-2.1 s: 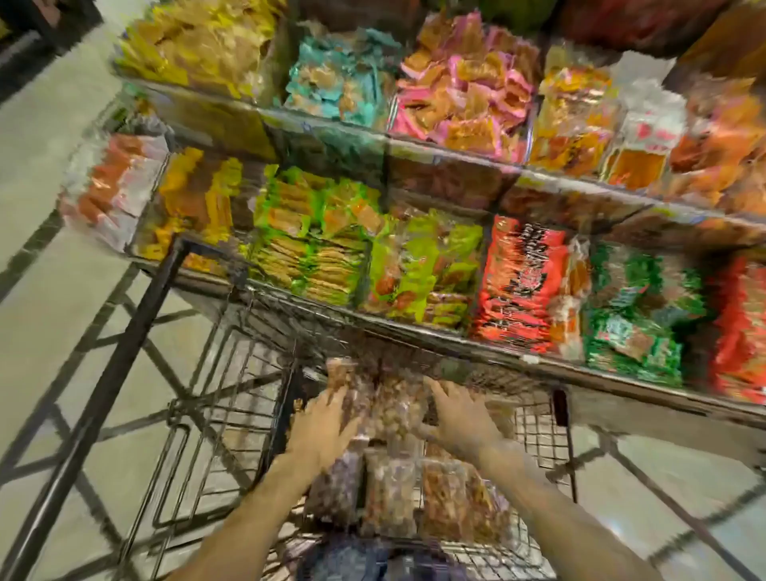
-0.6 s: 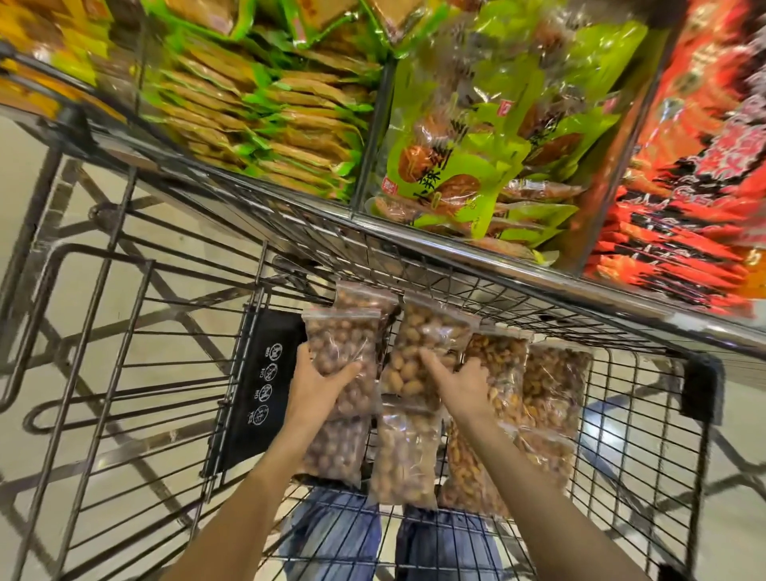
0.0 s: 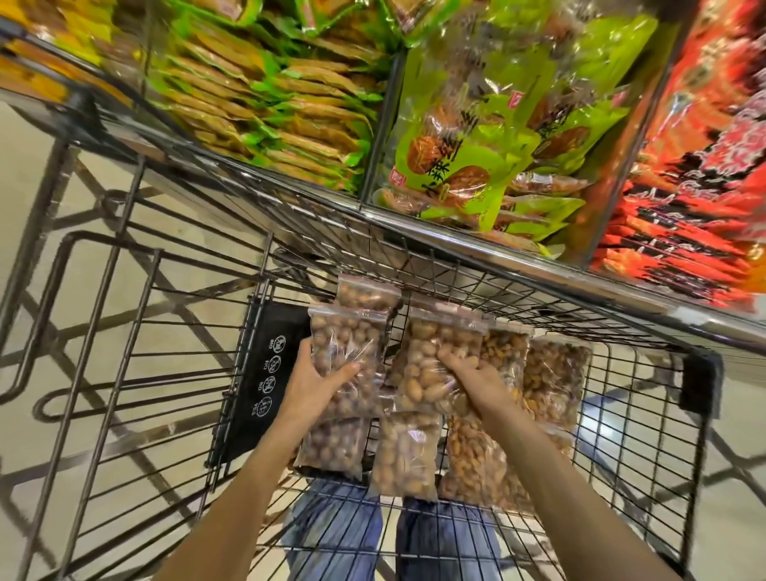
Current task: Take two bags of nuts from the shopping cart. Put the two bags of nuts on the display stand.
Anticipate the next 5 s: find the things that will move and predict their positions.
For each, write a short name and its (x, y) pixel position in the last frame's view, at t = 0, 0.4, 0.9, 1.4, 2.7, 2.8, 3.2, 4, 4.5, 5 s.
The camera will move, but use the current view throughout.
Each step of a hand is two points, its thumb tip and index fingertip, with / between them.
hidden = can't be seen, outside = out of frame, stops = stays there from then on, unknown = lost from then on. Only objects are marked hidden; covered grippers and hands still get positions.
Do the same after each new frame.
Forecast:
clear bag of round dark brown nuts: (347, 359) (377, 397) (513, 487) outside hidden hidden hidden hidden hidden hidden
clear bag of oval tan pecans: (438, 359) (468, 417) (661, 568) outside hidden hidden hidden hidden hidden outside
left hand: (367, 362)/(332, 336) (404, 407)/(363, 357) (562, 531)/(487, 393) outside unknown
right hand: (436, 354)/(443, 371) (467, 415)/(492, 396) outside/(676, 512) outside unknown

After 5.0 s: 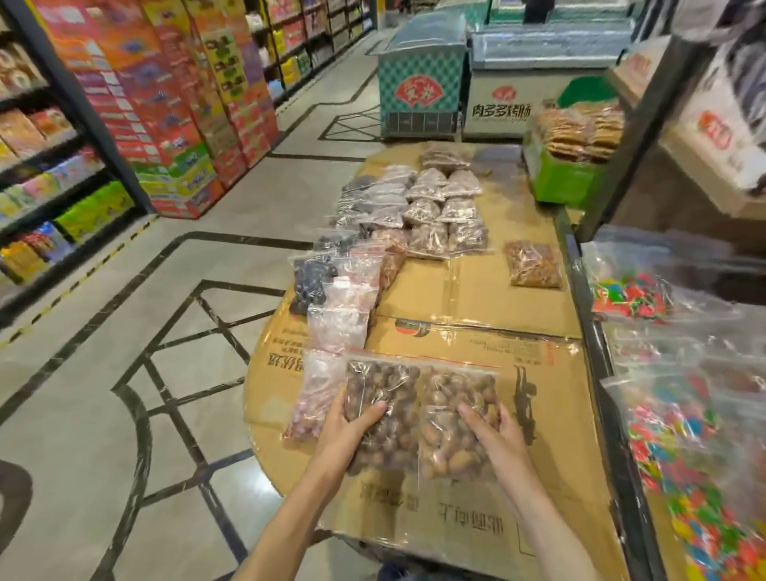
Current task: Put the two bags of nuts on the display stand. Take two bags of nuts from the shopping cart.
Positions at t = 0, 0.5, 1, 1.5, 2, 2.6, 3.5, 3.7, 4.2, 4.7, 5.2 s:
clear bag of round dark brown nuts: (383, 413) (411, 311) (417, 282) (419, 288) (420, 287) (419, 284) (419, 284) (419, 284) (419, 284) hidden hidden
clear bag of oval tan pecans: (458, 420) (471, 347) (478, 352) (466, 291) (469, 289) (468, 291) (468, 291) (468, 291) (468, 291) hidden hidden
left hand: (389, 404)/(366, 377) (420, 299)/(406, 294) (431, 281)/(404, 255) (418, 285)/(413, 267) (429, 287)/(425, 269) (429, 290)/(424, 266) (415, 501)/(407, 463) outside/(423, 551) outside unknown
right hand: (462, 399)/(489, 386) (478, 322)/(491, 323) (484, 319)/(506, 335) (460, 270)/(486, 271) (448, 297)/(473, 270) (443, 311)/(475, 275) (446, 506)/(486, 447) outside/(528, 565) outside unknown

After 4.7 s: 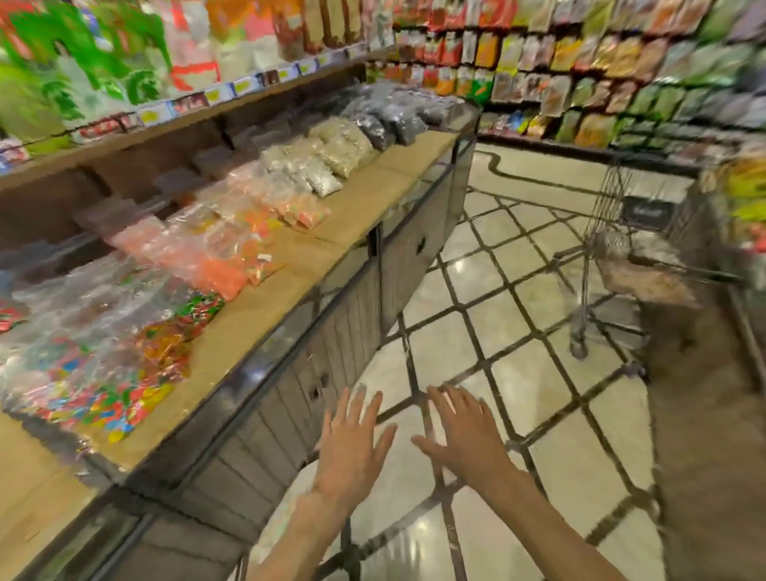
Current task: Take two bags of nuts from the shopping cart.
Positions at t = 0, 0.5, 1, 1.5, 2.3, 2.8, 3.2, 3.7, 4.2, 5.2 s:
clear bag of round brown nuts: hidden hidden (657, 248) (657, 248) (657, 248) (657, 248) (657, 248) (657, 248) (659, 248) (652, 230)
left hand: (393, 422)/(379, 392) (486, 310)/(475, 310) (511, 211)/(508, 221) (543, 172)/(538, 181) (603, 158)/(611, 159) (646, 171)/(653, 177) (662, 204)/(661, 212) (662, 240)/(659, 239) (660, 247)/(652, 245) (661, 227)/(656, 232)
right hand: (410, 431)/(430, 387) (508, 322)/(529, 306) (530, 234)/(553, 228) (551, 196)/(569, 193) (608, 163)/(633, 168) (648, 175)/(667, 190) (662, 205)/(678, 218) (661, 224)/(668, 244) (654, 237)/(660, 253) (662, 244)/(656, 259)

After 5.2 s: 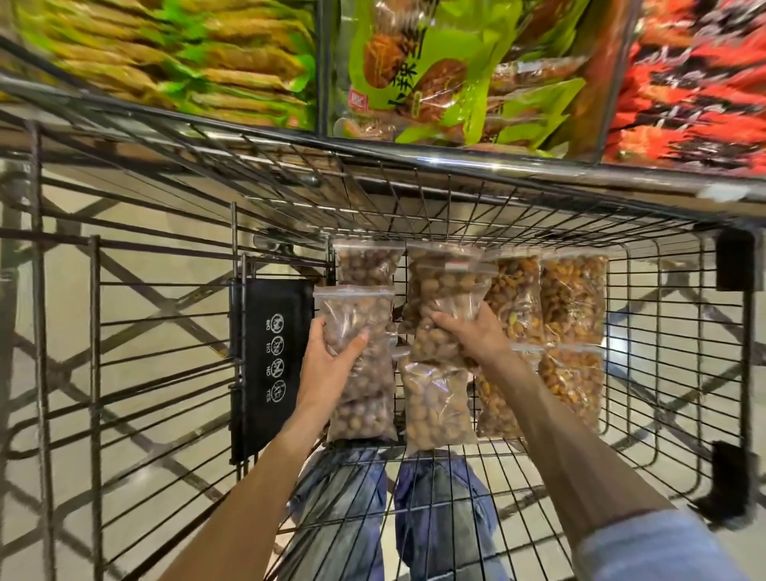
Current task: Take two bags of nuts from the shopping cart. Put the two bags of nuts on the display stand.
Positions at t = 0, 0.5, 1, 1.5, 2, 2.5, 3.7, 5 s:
clear bag of round brown nuts: (356, 335) (391, 384) (549, 572) outside outside outside outside outside
clear bag of pecans with white label: (448, 311) (493, 396) outside outside outside outside outside outside
left hand: (373, 327)/(335, 310) (421, 374)/(369, 327) outside/(526, 428) outside unknown
right hand: (424, 315)/(446, 313) (483, 407)/(536, 334) outside outside outside outside outside outside

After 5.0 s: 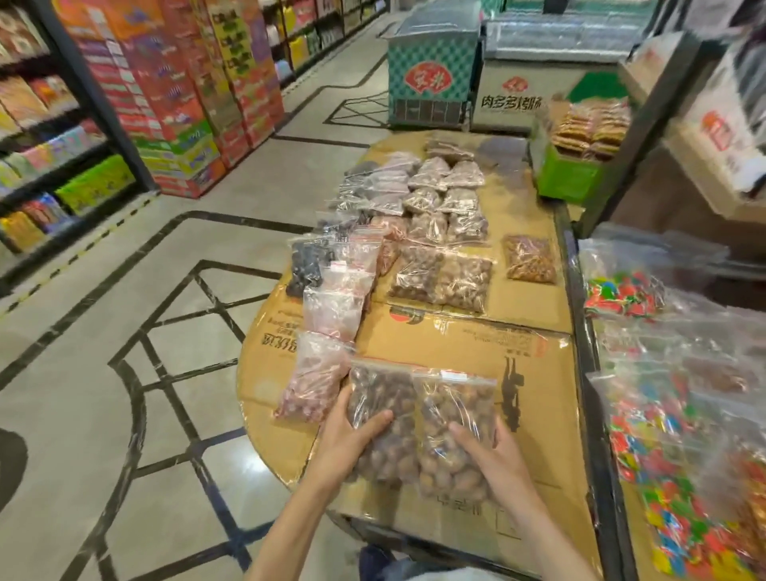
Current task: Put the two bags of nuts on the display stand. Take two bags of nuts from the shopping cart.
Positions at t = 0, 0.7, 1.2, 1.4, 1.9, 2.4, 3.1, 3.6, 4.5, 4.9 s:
clear bag of round brown nuts: (383, 423) (413, 301) (409, 304) (408, 302) (409, 302) (404, 302) (404, 302) (404, 302) hidden hidden
clear bag of pecans with white label: (456, 436) (472, 379) (462, 358) (462, 315) (462, 312) (462, 314) (462, 314) (462, 314) hidden hidden
left hand: (395, 413)/(368, 380) (421, 291)/(399, 265) (403, 289)/(388, 268) (403, 288)/(385, 265) (404, 288)/(387, 267) (412, 321)/(402, 298) (451, 504)/(447, 448) outside unknown
right hand: (454, 421)/(481, 398) (464, 357)/(483, 347) (453, 338)/(478, 324) (455, 293)/(486, 289) (461, 303)/(496, 288) (447, 332)/(493, 305) (485, 527)/(532, 478) outside unknown

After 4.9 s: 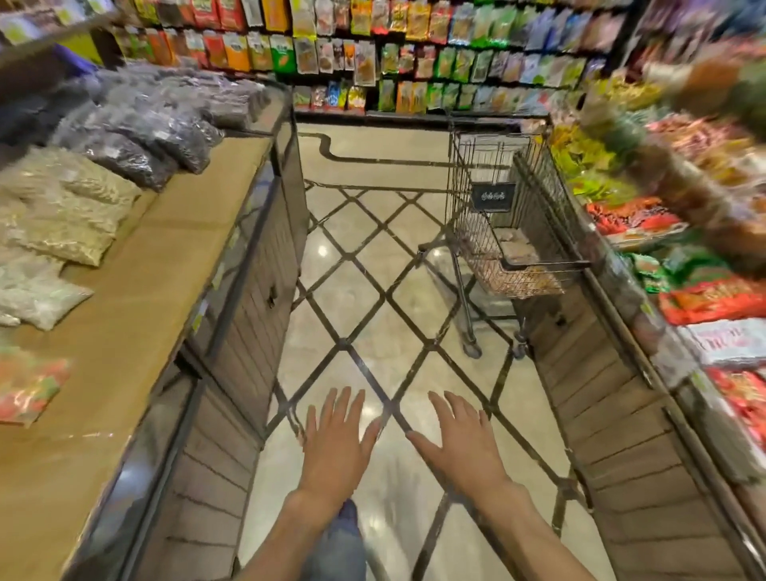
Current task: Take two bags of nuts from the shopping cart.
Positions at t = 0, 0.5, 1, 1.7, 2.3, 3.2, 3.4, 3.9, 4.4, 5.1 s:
clear bag of round light brown nuts: hidden (509, 236) (509, 236) (509, 236) (509, 236) (512, 233) (511, 222) (501, 214) (499, 206) (510, 171)
clear bag of oval golden nuts: hidden (517, 251) (517, 251) (517, 251) (517, 251) (517, 251) (517, 251) (518, 254) (516, 237) (525, 186)
left hand: (375, 416)/(361, 397) (418, 268)/(409, 268) (480, 200)/(470, 205) (505, 168)/(503, 179) (510, 216)/(507, 221) (513, 236)/(509, 231) (514, 225)/(509, 220) (503, 215)/(498, 212) (505, 206)/(496, 209) (517, 168)/(513, 173)
right hand: (411, 427)/(431, 389) (436, 287)/(455, 276) (484, 222)/(496, 225) (509, 188)/(523, 199) (514, 214)/(525, 227) (515, 234)/(522, 246) (516, 233)/(518, 243) (517, 249)/(510, 258) (521, 226)/(518, 244) (528, 172)/(538, 194)

